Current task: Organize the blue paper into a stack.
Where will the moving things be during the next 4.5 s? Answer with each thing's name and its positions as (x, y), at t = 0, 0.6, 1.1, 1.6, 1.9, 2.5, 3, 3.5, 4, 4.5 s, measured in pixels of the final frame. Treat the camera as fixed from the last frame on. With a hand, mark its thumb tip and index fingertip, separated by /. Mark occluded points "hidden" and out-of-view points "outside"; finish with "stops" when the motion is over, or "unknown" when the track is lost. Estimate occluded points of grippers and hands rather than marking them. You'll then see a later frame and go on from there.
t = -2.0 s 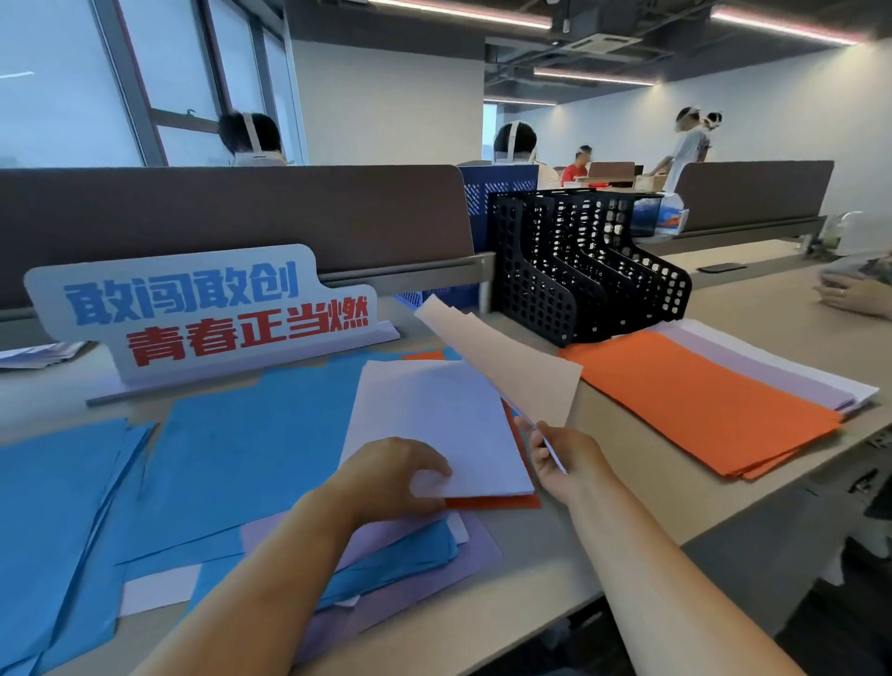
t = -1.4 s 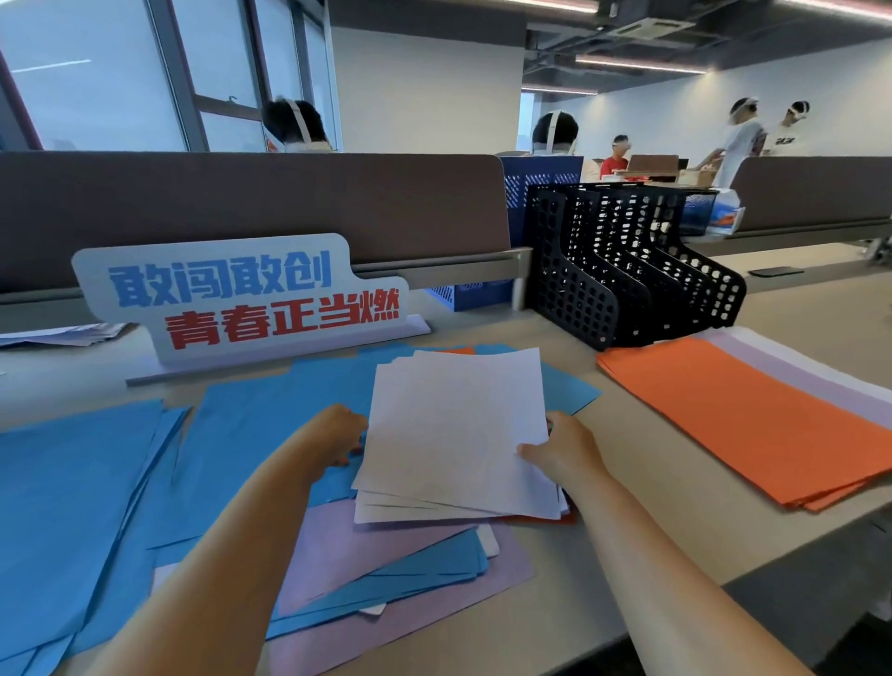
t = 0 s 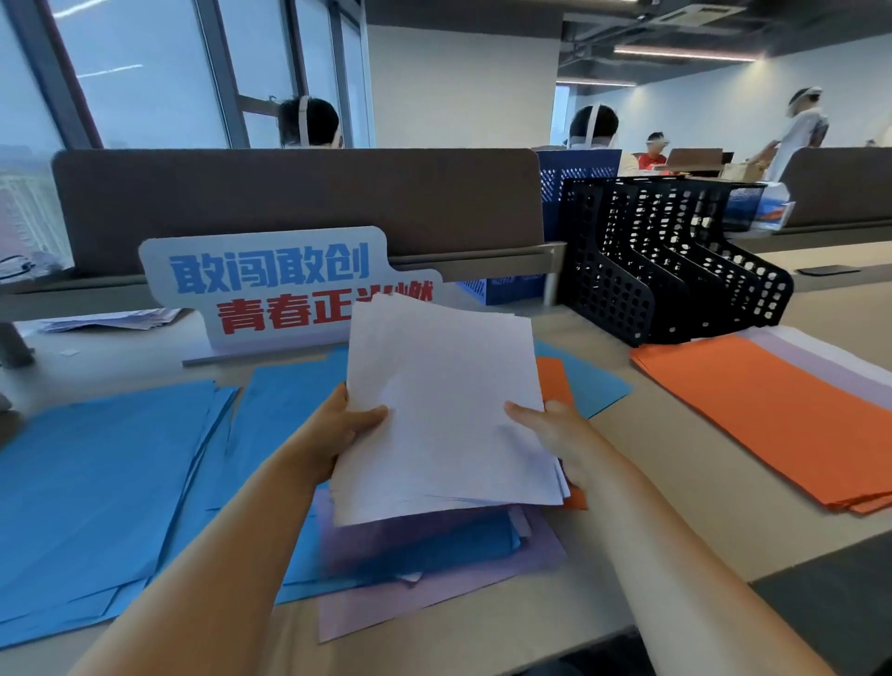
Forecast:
stack of white paper: (443, 407) (409, 451) (401, 455) (388, 452) (388, 450) (373, 430) (364, 402) (349, 406) (340, 408) (334, 410)
loose white sheets: (519, 523) (519, 523) (519, 523) (519, 523) (519, 523) (519, 523) (447, 459) (454, 456) (452, 455) (448, 446)
few orange sheets: (555, 390) (555, 390) (555, 390) (555, 390) (555, 390) (505, 382) (486, 333) (477, 332) (477, 340) (467, 335)
loose blue sheets: (432, 546) (432, 546) (432, 546) (432, 546) (458, 549) (466, 453) (456, 415) (443, 422) (437, 430) (430, 424)
lilac sheet: (383, 537) (383, 537) (383, 537) (383, 537) (383, 537) (418, 459) (442, 404) (426, 407) (418, 411) (409, 410)
left hand: (389, 411)/(381, 390) (351, 455)/(338, 410) (417, 527)/(481, 464) (453, 561)/(450, 475) (450, 542)/(450, 475) (385, 473)/(385, 471) (357, 455)/(364, 439) (344, 456)/(354, 440) (337, 461)/(347, 456) (333, 462)/(342, 461)
right hand: (503, 402)/(504, 403) (476, 464)/(467, 460) (485, 449)/(469, 461) (482, 569)/(474, 498) (477, 550)/(472, 499) (490, 494)/(517, 499) (383, 567)/(399, 491) (419, 496)/(420, 508) (380, 591)/(379, 512) (386, 577)/(385, 501)

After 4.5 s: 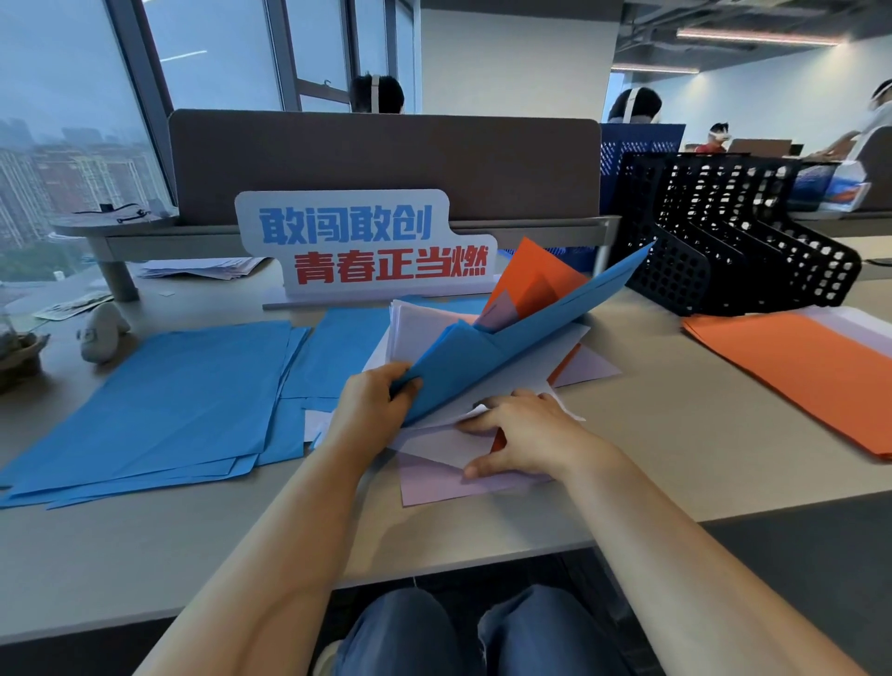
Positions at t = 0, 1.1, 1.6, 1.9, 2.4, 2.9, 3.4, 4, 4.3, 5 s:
stack of white paper: (415, 332) (393, 314) (438, 300) (461, 308) (421, 373) (421, 373) (421, 373) (421, 373) (421, 373) (459, 391)
loose white sheets: (509, 379) (496, 372) (500, 362) (553, 342) (590, 326) (675, 319) (711, 281) (624, 290) (542, 314) (464, 391)
few orange sheets: (532, 279) (487, 235) (563, 304) (586, 281) (566, 283) (539, 287) stops
loose blue sheets: (509, 334) (487, 299) (465, 329) (471, 348) (436, 445) stops
lilac sheet: (498, 312) (464, 275) (523, 312) hidden hidden hidden hidden hidden hidden hidden
left hand: (412, 376)/(419, 378) (395, 356)/(397, 348) (423, 341)/(423, 346) (444, 350)/(451, 341) (560, 340)/(549, 333) (631, 330)/(623, 315) (631, 222)/(622, 215) (527, 187)/(516, 209) (451, 261)/(453, 268) (401, 348)/(389, 350)
right hand: (456, 473)/(452, 418) (455, 414)/(437, 404) (571, 350)/(543, 337) (658, 320)/(630, 296) (740, 262)/(707, 248) (829, 253)/(824, 220) (816, 310)/(823, 291) (763, 259)/(808, 287) (641, 306)/(635, 333) (526, 365)/(537, 362)

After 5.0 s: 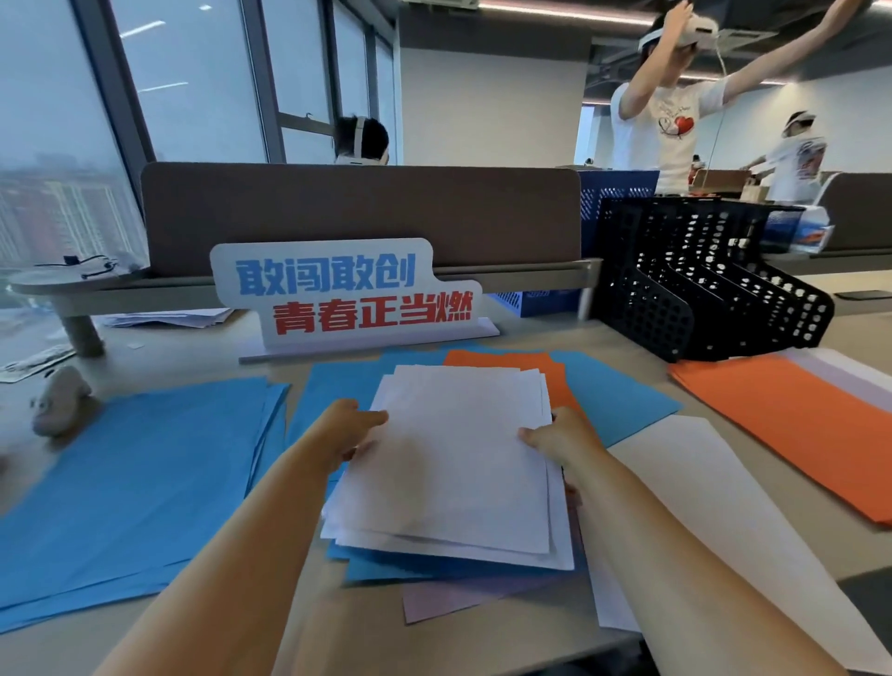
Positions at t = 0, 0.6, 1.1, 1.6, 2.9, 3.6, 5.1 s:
stack of white paper: (449, 467) (436, 457) (447, 446) (439, 447) stops
loose white sheets: (453, 457) (440, 447) (448, 432) (440, 439) hidden hidden hidden
single white sheet: (725, 523) (725, 523) (725, 523) (725, 523) (782, 584) outside (433, 454)
left hand: (385, 413)/(374, 414) (380, 433)/(356, 412) (380, 431)/(362, 412) (359, 431)/(355, 408) (648, 566)/(623, 488) (686, 532)/(663, 489) (359, 416)/(361, 427)
right hand: (517, 428)/(527, 422) (515, 424)/(518, 422) (527, 410)/(525, 414) (507, 417)/(520, 403) (695, 505)/(750, 486) (823, 498)/(819, 524) (515, 446)/(527, 429)

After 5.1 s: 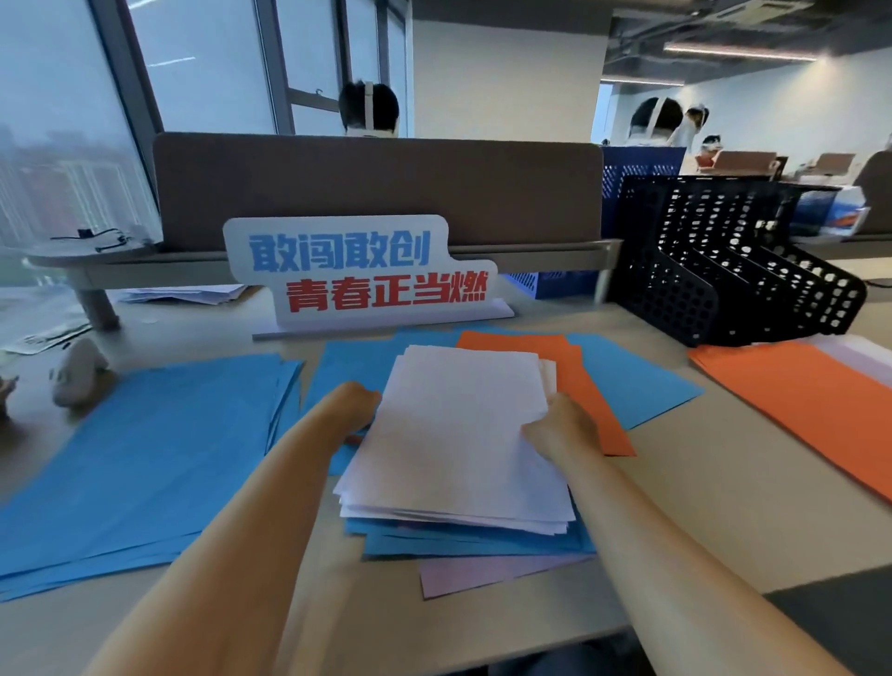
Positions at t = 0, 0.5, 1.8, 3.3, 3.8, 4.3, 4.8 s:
stack of white paper: (457, 432) (460, 436) (514, 290) (715, 321) outside outside outside
left hand: (374, 393)/(377, 405) (393, 398)/(379, 409) (448, 272)/(395, 222) (599, 306)/(573, 284) (811, 431)/(810, 418) (814, 390)/(792, 361) outside
right hand: (532, 427)/(544, 410) (524, 417)/(552, 392) (571, 259)/(591, 234) (795, 215)/(877, 139) outside outside outside

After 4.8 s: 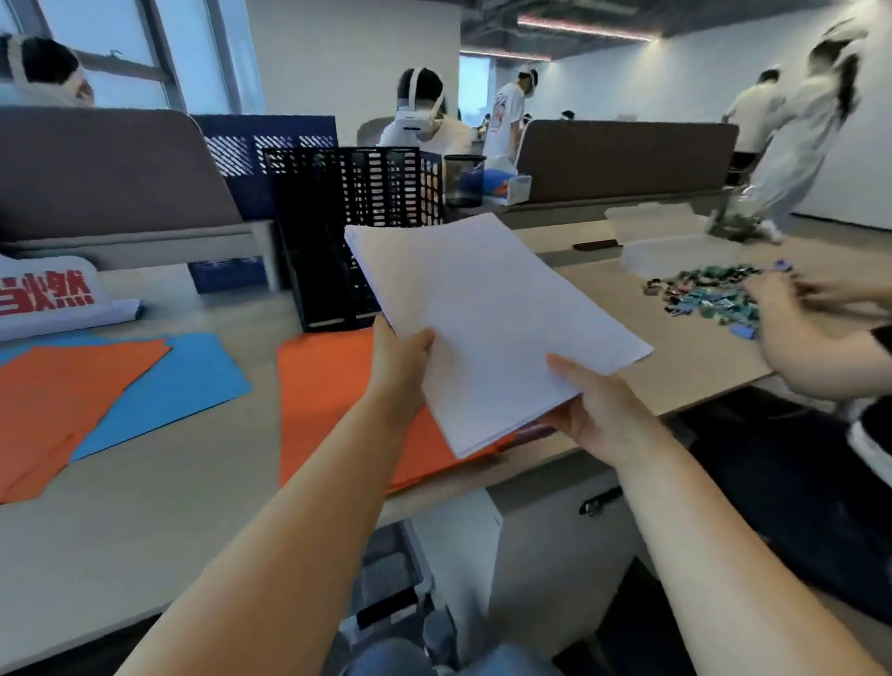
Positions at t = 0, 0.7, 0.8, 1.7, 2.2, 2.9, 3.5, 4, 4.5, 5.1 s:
stack of white paper: (488, 323) (550, 365) (555, 364) (557, 333) (563, 334) (559, 330) (554, 316) (517, 306) (524, 270) (489, 368)
thick stack of orange and lilac paper: (334, 404) (334, 404) (334, 404) (334, 404) (334, 404) (334, 404) (398, 373) (376, 388) (352, 381) (321, 323)
left hand: (427, 335)/(409, 307) (498, 353)/(489, 372) (498, 351)/(495, 372) (514, 418)/(557, 388) (519, 408)/(550, 390) (522, 407)/(545, 392) (518, 404)/(531, 384) (522, 446)/(480, 354) (395, 385)/(393, 384) (291, 339)/(296, 361)
right hand: (540, 347)/(531, 341) (597, 419)/(593, 414) (600, 409)/(599, 406) (618, 383)/(607, 376) (621, 385)/(608, 379) (616, 383)/(602, 376) (609, 383)/(594, 375) (543, 376)/(530, 371) (544, 347)/(539, 332) (530, 411)/(530, 396)

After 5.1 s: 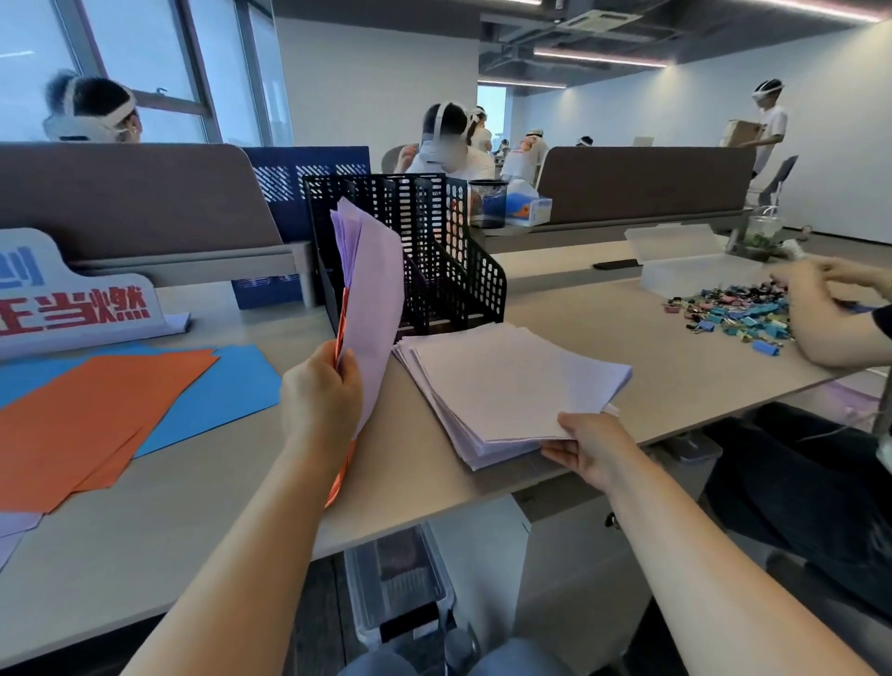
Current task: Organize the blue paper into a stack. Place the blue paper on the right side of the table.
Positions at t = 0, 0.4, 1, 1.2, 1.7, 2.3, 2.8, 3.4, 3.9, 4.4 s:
stack of white paper: (509, 383) (512, 384) (559, 353) stops
few orange sheets: (91, 418) (91, 418) (91, 418) (91, 418) (91, 418) (87, 428) (92, 427) (122, 413) (146, 397) (311, 395)
thick stack of orange and lilac paper: (360, 334) (380, 379) (408, 410) stops
left hand: (336, 348)/(338, 368) (413, 376)/(411, 375) (444, 449)/(418, 430) (318, 440)/(316, 427) outside outside outside outside (7, 446)/outside (201, 384)/(204, 376)
right hand: (554, 420)/(554, 406) (538, 387)/(538, 402) (515, 412)/(507, 425) (399, 393)/(388, 408) (102, 408)/(140, 393) (111, 397)/(120, 400) (119, 400)/(148, 398) (131, 428)/(152, 417) (174, 384)/(173, 397) (348, 364)/(346, 387)

